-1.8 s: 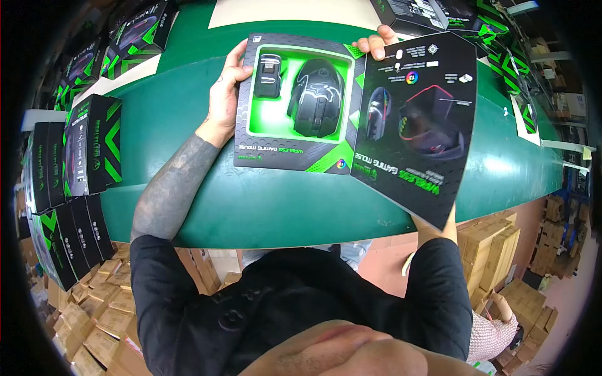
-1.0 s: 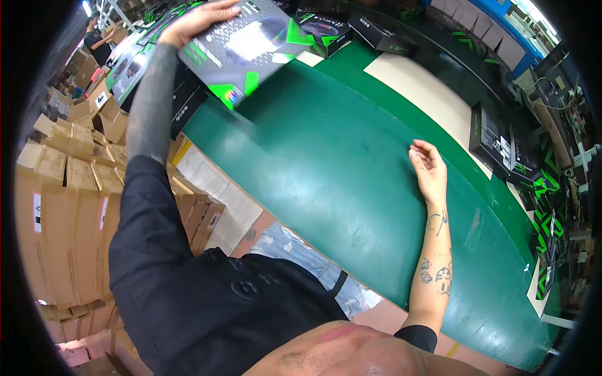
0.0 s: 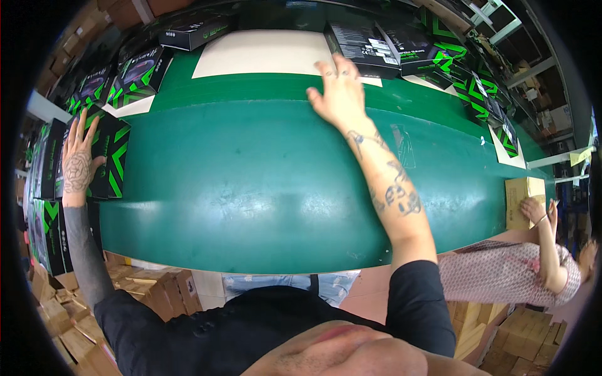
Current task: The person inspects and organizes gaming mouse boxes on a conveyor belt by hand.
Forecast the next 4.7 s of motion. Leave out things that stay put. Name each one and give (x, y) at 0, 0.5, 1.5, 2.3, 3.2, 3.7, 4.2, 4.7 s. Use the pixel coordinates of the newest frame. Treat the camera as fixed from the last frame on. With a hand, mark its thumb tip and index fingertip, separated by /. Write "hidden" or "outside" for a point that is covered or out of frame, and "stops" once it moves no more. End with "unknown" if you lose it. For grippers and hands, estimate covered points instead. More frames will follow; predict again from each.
black and green mouse box: (364, 47) (390, 29) (312, 145) (307, 142) (223, 33) stops
black and green mouse box: hidden hidden (403, 46) (403, 46) (403, 46) (401, 45) (334, 84) (289, 139)
left hand: (93, 162)/(95, 114) (139, 137)/(144, 97) (290, 115)/(293, 95) (267, 103)/(268, 96) (228, 88)/(203, 77) (380, 48)/(367, 52) (303, 74)/(304, 60) (261, 109)/(269, 101)
right hand: (311, 90)/(322, 65) (388, 43)/(412, 39) (318, 94)/(323, 64) (398, 103)/(367, 84) (348, 83)/(361, 73) (424, 59)/(431, 69) (372, 96)/(383, 72) (392, 98)/(367, 86)

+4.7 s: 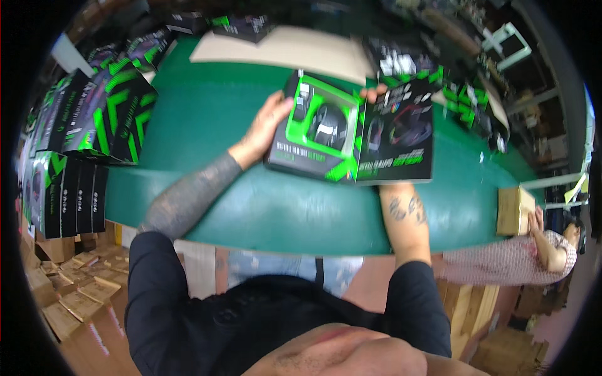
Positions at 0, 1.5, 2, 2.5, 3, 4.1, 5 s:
black and green mouse box: (317, 127) (247, 31) stops
black and green mouse box: (400, 60) (360, 76) (320, 122) (313, 125) (314, 132) (187, 24) (187, 24)
black and green mouse box: hidden hidden hidden hidden hidden (411, 53) (312, 133)
left hand: (288, 98)/(291, 94) (258, 68)/(295, 82) (289, 98)/(287, 90) (285, 93)/(290, 95) (284, 92)/(291, 102) (297, 115)/(296, 107) (273, 83)/(284, 83)
right hand: (405, 104)/(386, 91) (376, 102)/(386, 85) (355, 98)/(354, 77) (401, 105)/(381, 88) (341, 101)/(349, 79) (389, 79)/(404, 54) (368, 90)/(355, 85)

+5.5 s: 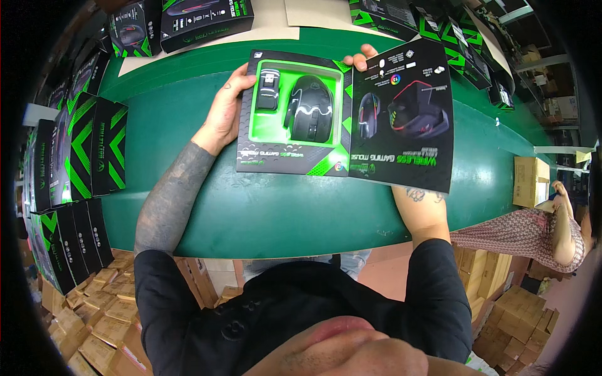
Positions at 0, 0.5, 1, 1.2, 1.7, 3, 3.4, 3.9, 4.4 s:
black and green mouse box: (295, 114) (301, 123) outside outside outside hidden hidden hidden hidden
black and green mouse box: (384, 17) (384, 17) (384, 17) outside outside (297, 106) (291, 103) (304, 106) outside
left hand: (250, 76)/(263, 62) (256, 69)/(267, 75) (261, 74)/(261, 64) (269, 77)/(269, 67) (279, 77)/(277, 69) (255, 73)/(256, 53) (228, 80)/(253, 54) (243, 64)/(256, 69) (265, 67)/(278, 69)
right hand: (413, 66)/(367, 49) (330, 70)/(335, 40) (333, 44)/(341, 23) (343, 27)/(350, 13) outside (415, 48)/(383, 43) (392, 61)/(378, 24) (356, 43)/(349, 41) (430, 59)/(441, 36)

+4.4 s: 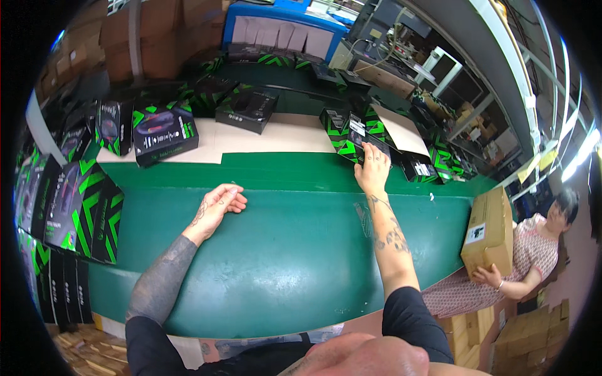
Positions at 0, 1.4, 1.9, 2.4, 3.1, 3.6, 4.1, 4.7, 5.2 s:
black and green mouse box: (369, 139) (245, 191) (270, 229) (270, 217) (276, 217) (270, 220) (250, 228) (268, 224) (186, 112)
left hand: (233, 188)/(242, 190) (175, 166)/(195, 164) (246, 210)/(239, 186) (235, 194)/(231, 173) (242, 203)/(235, 173) (226, 197)/(239, 178) (258, 200)/(261, 177) (236, 182)/(240, 183) (207, 172)/(211, 163)
right hand: (359, 163)/(365, 141) (288, 193)/(278, 167) (282, 192)/(280, 182) (338, 157)/(320, 171) (342, 158)/(329, 180) (349, 180)/(329, 173) (351, 160)/(341, 145) (283, 186)/(292, 157) (288, 173)/(286, 166)

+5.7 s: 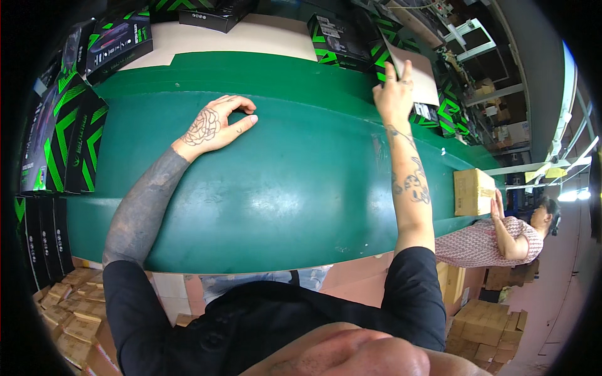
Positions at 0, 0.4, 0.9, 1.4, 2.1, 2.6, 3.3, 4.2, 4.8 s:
black and green mouse box: (390, 66) (359, 105) (294, 131) (269, 145) (271, 146) (259, 155) (34, 148) (39, 132) (39, 132)
black and green mouse box: (339, 41) (339, 41) (339, 41) (339, 41) (339, 41) (339, 41) (339, 41) (286, 34) (285, 64)
beige cardboard sheet: (416, 73) (416, 84) (376, 85) stops
left hand: (254, 118)/(252, 108) (258, 124)/(252, 101) (246, 104)/(242, 72) (244, 89)/(249, 74) (238, 102)/(248, 81) (238, 95)/(239, 94) (63, 145)/(41, 143) (151, 80)/(145, 49) (243, 60)/(219, 4)
right hand: (381, 85)/(388, 64) (407, 110)/(419, 106) (319, 168)/(331, 119) (355, 94)/(338, 80) (382, 106)/(347, 86) (300, 98)/(301, 80) (276, 105)/(277, 100) (289, 38)/(320, 33) (316, 50)/(349, 19)

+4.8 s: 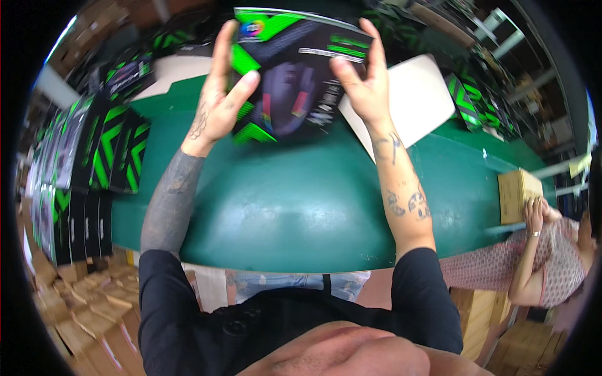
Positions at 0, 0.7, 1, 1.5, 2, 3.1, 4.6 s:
black and green mouse box: (296, 75) (285, 132) (291, 139) (296, 151) (254, 87) (206, 71) (206, 71)
black and green mouse box: hidden hidden hidden hidden hidden (305, 101) (309, 142)
left hand: (266, 77)/(236, 29) (246, 108)/(236, 78) (281, 80)/(277, 65) (170, 57)/(216, 110) (208, 67)/(198, 70) (279, 66)/(266, 26) (270, 95)/(280, 81)
right hand: (335, 59)/(363, 24) (320, 112)/(324, 93) (337, 113)/(329, 92) (360, 106)/(323, 99) (344, 104)/(312, 102) (343, 55)/(351, 43) (336, 99)/(343, 87)

